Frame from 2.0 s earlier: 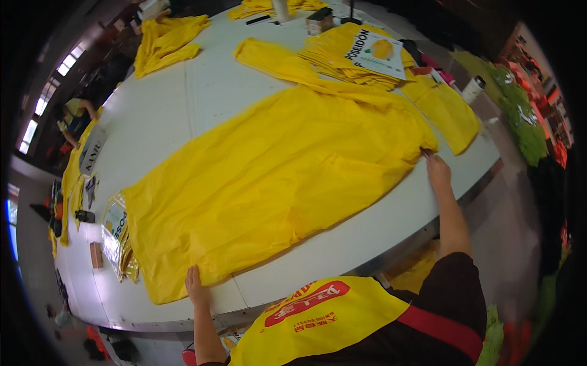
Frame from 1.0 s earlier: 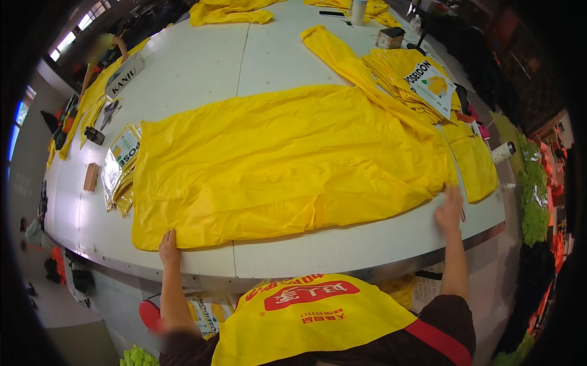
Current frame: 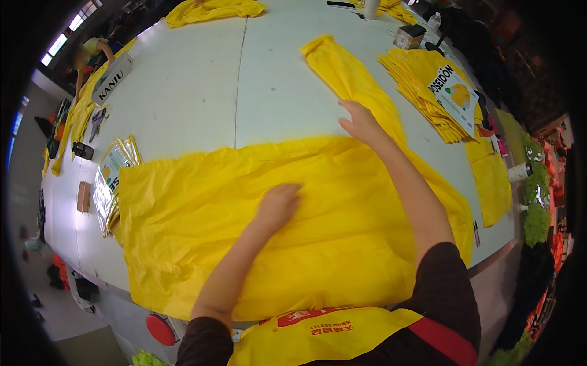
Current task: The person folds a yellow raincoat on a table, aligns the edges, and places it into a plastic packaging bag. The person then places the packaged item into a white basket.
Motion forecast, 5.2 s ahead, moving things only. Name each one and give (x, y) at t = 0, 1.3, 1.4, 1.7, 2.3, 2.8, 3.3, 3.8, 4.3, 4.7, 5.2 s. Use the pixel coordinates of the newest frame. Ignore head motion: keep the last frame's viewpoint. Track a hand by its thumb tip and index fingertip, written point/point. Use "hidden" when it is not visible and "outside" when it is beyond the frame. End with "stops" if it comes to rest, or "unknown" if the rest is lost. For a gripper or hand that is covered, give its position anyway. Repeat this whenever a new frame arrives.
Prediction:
yellow raincoat: (298, 224) (323, 232) (321, 233) (313, 225) (276, 229) (271, 226) (263, 226) (252, 234) (238, 282) (242, 271) (234, 260)
left hand: (295, 200)/(297, 186) (214, 174)/(213, 172) (210, 172)/(211, 172) (182, 206)/(186, 213) (173, 200)/(191, 210) (175, 162)/(175, 165) (215, 181)/(214, 175) (169, 174)/(171, 169) (170, 306)/(166, 297) (187, 303)/(178, 296) (167, 303)/(165, 294)
right hand: (342, 120)/(343, 105) (431, 180)/(425, 188) (433, 175)/(427, 184) (427, 178)/(422, 184) (374, 154)/(367, 155) (371, 138)/(369, 132) (341, 170)/(339, 152) (366, 147)/(367, 142) (398, 289)/(385, 275) (385, 266)/(370, 256) (388, 243)/(385, 224)

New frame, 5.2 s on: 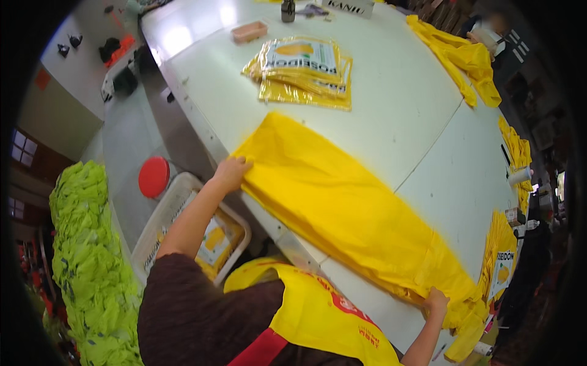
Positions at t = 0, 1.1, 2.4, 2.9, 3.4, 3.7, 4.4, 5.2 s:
yellow raincoat: (362, 218) (354, 213) (397, 244) (411, 244) (390, 250) (383, 246) (390, 248) (391, 252)
left hand: (239, 176)/(247, 168) (272, 148)/(283, 130) (325, 245)/(336, 241) (353, 223)/(355, 210) (335, 210)/(337, 199) (329, 207)/(333, 197) (392, 231)/(400, 212) (392, 217)/(395, 208)
right hand: (425, 301)/(431, 290) (261, 220)/(273, 195) (304, 156)/(303, 147) (462, 261)/(464, 244) (425, 293)/(434, 292) (421, 286)/(423, 284) (402, 234)/(413, 227) (394, 241)/(393, 232)

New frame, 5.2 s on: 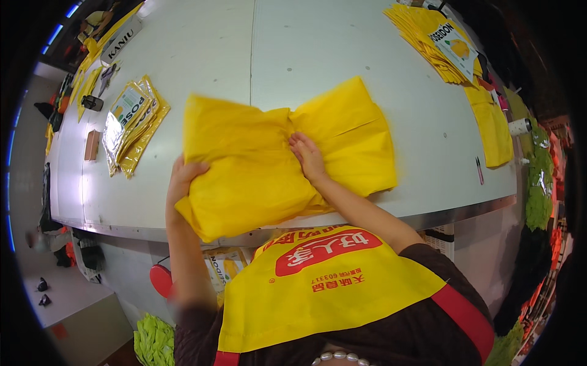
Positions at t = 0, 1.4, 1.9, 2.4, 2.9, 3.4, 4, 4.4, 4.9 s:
yellow raincoat: (289, 160) (314, 159) (294, 171) (282, 183) (285, 171) (282, 180) (361, 172) (365, 170) (365, 176)
yellow POSEIDON packaging bag: (126, 116) (126, 116) (126, 116) (126, 116) (126, 116) (126, 116) (125, 121) (129, 127) (228, 151)
left hand: (207, 163)/(216, 145) (318, 226)/(310, 200) (281, 209)/(280, 194) (275, 214)/(278, 203) (283, 204)/(280, 196) (266, 177)/(275, 164) (133, 130)/(132, 126) (132, 132)/(131, 133) (213, 191)/(218, 185)
right hand: (297, 142)/(294, 134) (363, 158)/(366, 147) (339, 176)/(333, 178) (272, 167)/(275, 142) (279, 157)/(281, 152) (294, 189)/(291, 161) (362, 176)/(364, 161) (368, 165)/(369, 152) (372, 173)/(367, 152)

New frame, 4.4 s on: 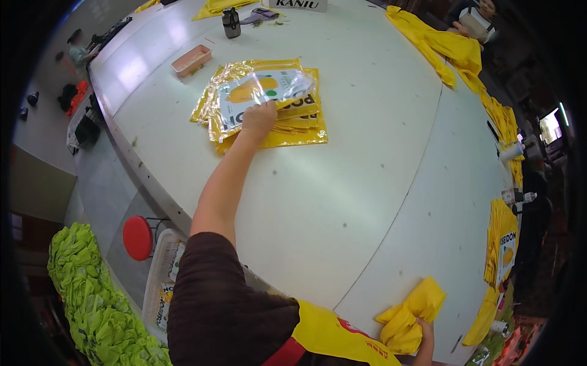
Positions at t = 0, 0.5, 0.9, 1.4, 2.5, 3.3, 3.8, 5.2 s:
yellow raincoat: (411, 318) (408, 321) (408, 325) (394, 329) (376, 315) (384, 312) (378, 324) (406, 304)
yellow POSEIDON packaging bag: (264, 99) (349, 240) (345, 257) (344, 254) (370, 262) (411, 251) (413, 279) (410, 272)
left hand: (269, 112)/(267, 112) (311, 261)/(317, 257) (315, 279)/(302, 265) (353, 270)/(353, 265) (356, 294)/(360, 291) (347, 308)/(351, 289) (361, 324)/(370, 314) (370, 335)/(357, 332)
right hand: (418, 319)/(420, 307) (415, 324)/(420, 307) (414, 327)/(418, 313) (396, 337)/(399, 317) (383, 314)/(390, 284) (401, 299)/(400, 279) (399, 302)/(404, 287) (428, 267)/(435, 252)

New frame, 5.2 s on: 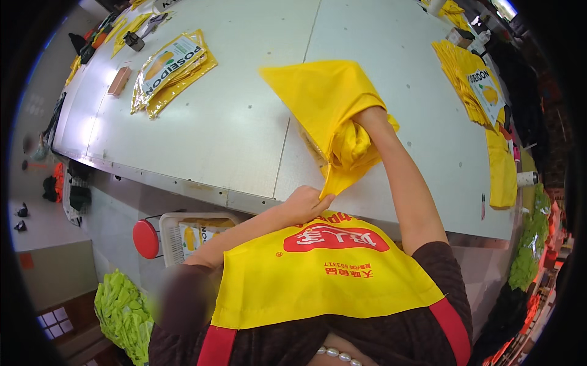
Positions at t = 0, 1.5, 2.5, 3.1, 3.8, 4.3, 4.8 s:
yellow raincoat: (352, 146) (363, 154) (346, 174) (347, 174) (326, 174) (314, 155) (302, 143)
yellow POSEIDON packaging bag: (321, 105) (321, 117) (324, 120) (326, 121) (324, 128) (324, 122) (318, 119)
left hand: (332, 198)/(321, 204) (346, 146)/(339, 145) (335, 162)/(331, 153) (336, 160)/(338, 153) (300, 162)/(303, 132) (286, 167)/(285, 157) (299, 167)/(294, 164)
right hand: (341, 92)/(343, 77) (317, 136)/(310, 135) (325, 151)/(326, 134) (321, 114)/(326, 102) (339, 172)/(346, 165) (330, 167)/(319, 148) (327, 152)/(304, 126)

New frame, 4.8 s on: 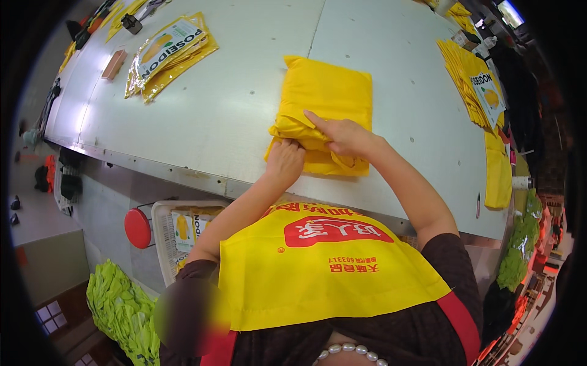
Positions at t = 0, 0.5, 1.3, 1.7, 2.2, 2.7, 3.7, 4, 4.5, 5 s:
yellow raincoat: (307, 134) (309, 153) (303, 150) (303, 150) (303, 150) (303, 150) (303, 150) hidden hidden hidden
yellow POSEIDON packaging bag: (324, 110) (317, 110) (310, 114) (311, 120) (310, 118) (305, 121) (306, 124) stops
left hand: (301, 158)/(296, 155) (288, 169)/(279, 166) (342, 173)/(342, 168) (353, 173)/(352, 168) (281, 166)/(274, 158) (277, 169)/(275, 161) (280, 174)/(281, 168) (294, 177)/(295, 172) (270, 163)/(264, 159) (281, 156)/(279, 152)
right hand: (331, 144)/(309, 116) (312, 166)/(305, 161) (324, 142)/(312, 119) (329, 138)/(319, 109) (344, 155)/(342, 138) (345, 151)/(340, 124) (308, 150)/(305, 140) (296, 145)/(295, 139) (293, 145)/(293, 142) (333, 154)/(333, 144)

